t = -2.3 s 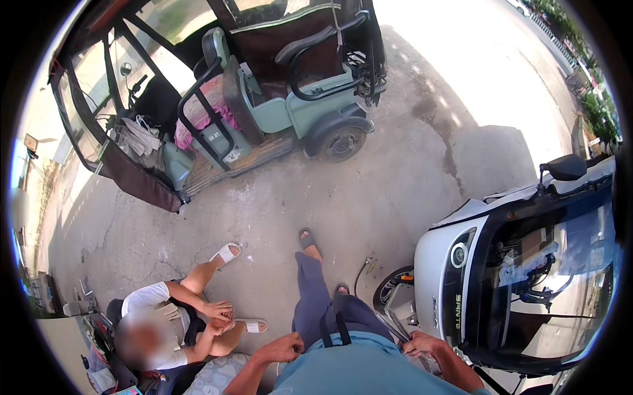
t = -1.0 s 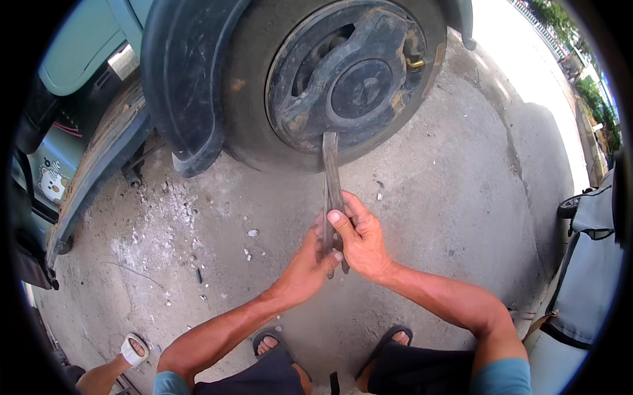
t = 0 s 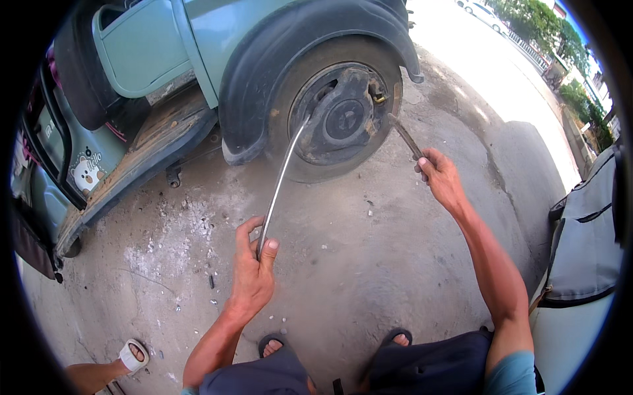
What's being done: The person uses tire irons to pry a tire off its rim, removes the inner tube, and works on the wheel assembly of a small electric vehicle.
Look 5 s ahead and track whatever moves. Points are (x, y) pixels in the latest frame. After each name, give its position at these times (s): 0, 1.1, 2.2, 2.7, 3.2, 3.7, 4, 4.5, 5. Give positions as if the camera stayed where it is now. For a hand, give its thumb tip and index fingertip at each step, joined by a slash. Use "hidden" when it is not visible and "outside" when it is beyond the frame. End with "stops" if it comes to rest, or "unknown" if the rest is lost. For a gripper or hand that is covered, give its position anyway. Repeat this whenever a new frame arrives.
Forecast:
shiny silver tire iron: (280, 183) (257, 148) (256, 150) (269, 158) (251, 144) (265, 158) (264, 165) (259, 269) (289, 274)
dark steel tire iron: (413, 148) (414, 128) (414, 122) (419, 118) (415, 120) (420, 112) (420, 115) (415, 126) (421, 187)
left hand: (273, 240)/(262, 222) (244, 166)/(246, 157) (244, 168)/(241, 166) (262, 193)/(255, 188) (236, 153)/(222, 159) (254, 179)/(243, 185) (252, 181)/(241, 187) (241, 296)/(238, 300) unknown
right hand: (422, 161)/(418, 161) (388, 122)/(393, 125) (388, 117)/(392, 119) (392, 113)/(397, 116) (388, 116)/(394, 118) (389, 112)/(395, 116) (394, 110)/(401, 111) (421, 134)/(423, 135) (418, 169)/(416, 176)

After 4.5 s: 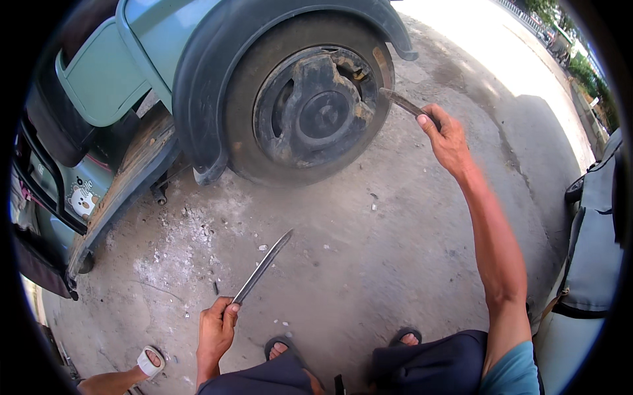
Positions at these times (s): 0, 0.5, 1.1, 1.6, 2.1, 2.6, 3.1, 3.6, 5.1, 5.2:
shiny silver tire iron: (257, 274) (293, 276) stops
dark steel tire iron: (413, 109) (425, 177) (399, 211) (401, 208) (402, 207) (406, 221) (430, 239) (429, 246) (320, 25) (316, 22)
right hand: (420, 117)/(424, 118) (421, 157)/(419, 165) (402, 198)/(399, 204) (404, 189)/(402, 199) (402, 188)/(404, 199) (410, 193)/(409, 217) (457, 240)/(450, 237) (451, 261)/(449, 251) outside outside

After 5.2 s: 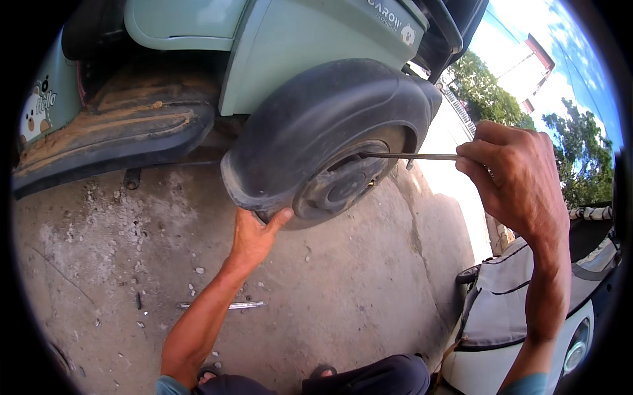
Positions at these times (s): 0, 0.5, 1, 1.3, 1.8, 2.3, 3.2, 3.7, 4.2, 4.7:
dark steel tire iron: (430, 156) (423, 110) (455, 116) (479, 117) (494, 112) (480, 110) (430, 125) (422, 114) stops
tricycle wheel with black tire and hubcap: (342, 187) (349, 184) (313, 186) (318, 189) (324, 188) (322, 187) (353, 193) (344, 186) (348, 188) (342, 186)
left hand: (292, 212)/(262, 181) (295, 211)/(266, 181) (278, 212)/(253, 171) (282, 216)/(259, 176) (291, 232)/(267, 199) (293, 224)/(264, 193) (299, 221)/(272, 193) (285, 215)/(254, 187) (289, 217)/(258, 189) (285, 212)/(255, 185)
right hand: (472, 156)/(474, 158) (418, 55)/(438, 50) (490, 54)/(493, 47) (501, 58)/(502, 53) (500, 53)/(505, 50) (490, 48)/(493, 45) (515, 30)/(500, 28) outside/(462, 8) outside outside

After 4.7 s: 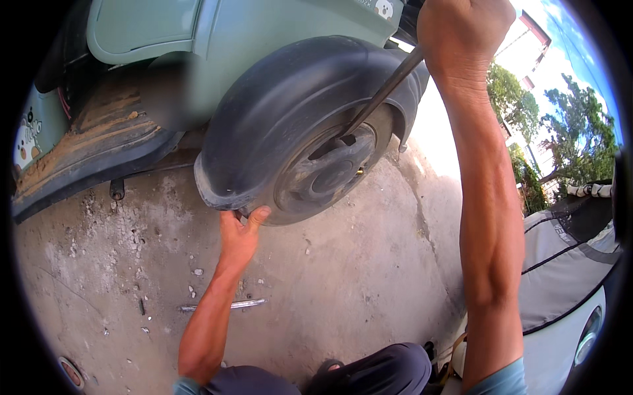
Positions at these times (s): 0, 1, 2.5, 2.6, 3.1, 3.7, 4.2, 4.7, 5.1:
dark steel tire iron: (391, 84) (455, 190) (347, 286) (348, 287) (344, 281) (363, 244) (359, 238) (426, 163) (391, 105)
left hand: (269, 207)/(240, 181) (304, 251)/(292, 210) (300, 211)/(286, 162) (300, 212)/(286, 163) (301, 205)/(288, 156) (288, 214)/(288, 165) (288, 217)/(293, 169) (298, 216)/(300, 170) (304, 215)/(307, 171)
right hand: outside (495, 209)/(505, 197) (365, 292)/(358, 289) (363, 294)/(354, 287) (353, 292)/(348, 291) (384, 277)/(380, 257) (385, 275)/(383, 254) (490, 184)/(481, 166) (448, 85)/(431, 77)

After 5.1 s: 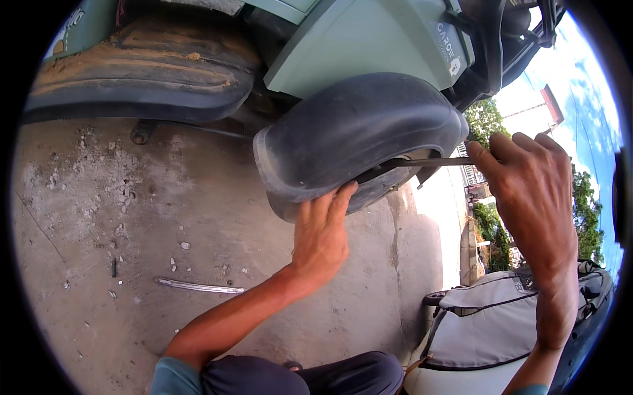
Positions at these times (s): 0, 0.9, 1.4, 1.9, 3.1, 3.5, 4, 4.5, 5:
dark steel tire iron: (450, 161) (414, 160) (415, 174) (443, 165) (462, 143) (452, 136) (490, 173) (373, 283) (344, 281)
tricycle wheel with black tire and hubcap: (371, 190) (376, 190) (380, 189) (386, 188) (387, 187) (385, 185) (365, 194) (351, 184) (325, 164)
left hand: (333, 223)/(354, 185) (337, 227)/(355, 186) (338, 227)/(358, 188) (339, 227)/(359, 190) (338, 226)/(360, 189) (334, 223)/(357, 186) (328, 223)/(346, 186) (297, 202)/(255, 161) (284, 212)/(261, 188)
right hand: (496, 163)/(488, 154) (478, 176)/(473, 169) (424, 162)/(422, 134) (601, 156)/(547, 198) (574, 85)/(533, 115) (551, 67)/(525, 94) unknown

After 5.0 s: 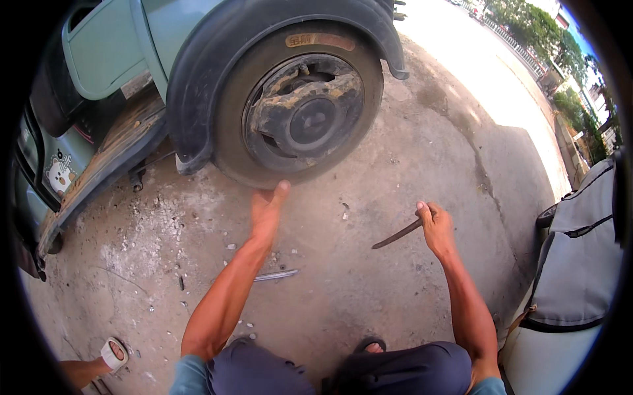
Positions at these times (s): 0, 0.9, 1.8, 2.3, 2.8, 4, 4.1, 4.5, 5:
dark steel tire iron: (403, 232) (422, 218) (370, 72) (347, 51) (406, 61) (407, 163) (406, 157) (410, 132) (388, 71)
tricycle wheel with black tire and hubcap: (311, 118) (342, 131) (322, 129) (327, 126) (329, 127) (254, 142) (252, 145) (277, 146) (326, 141)
left hand: (286, 183)/(267, 172) (297, 186)/(272, 167) (266, 179)/(237, 155) (270, 179)/(244, 157) (272, 179)/(246, 157) (243, 194)/(229, 174) (265, 198)/(250, 181) (245, 188)/(229, 171) (282, 192)/(260, 178)
right hand: (423, 206)/(420, 217) (450, 247)/(451, 237) (431, 73)/(450, 68) (391, 32)/(416, 18) (473, 61)/(509, 59) (443, 184)/(448, 183) (445, 180)/(450, 176) (462, 154)/(471, 142) (461, 73)/(472, 53)

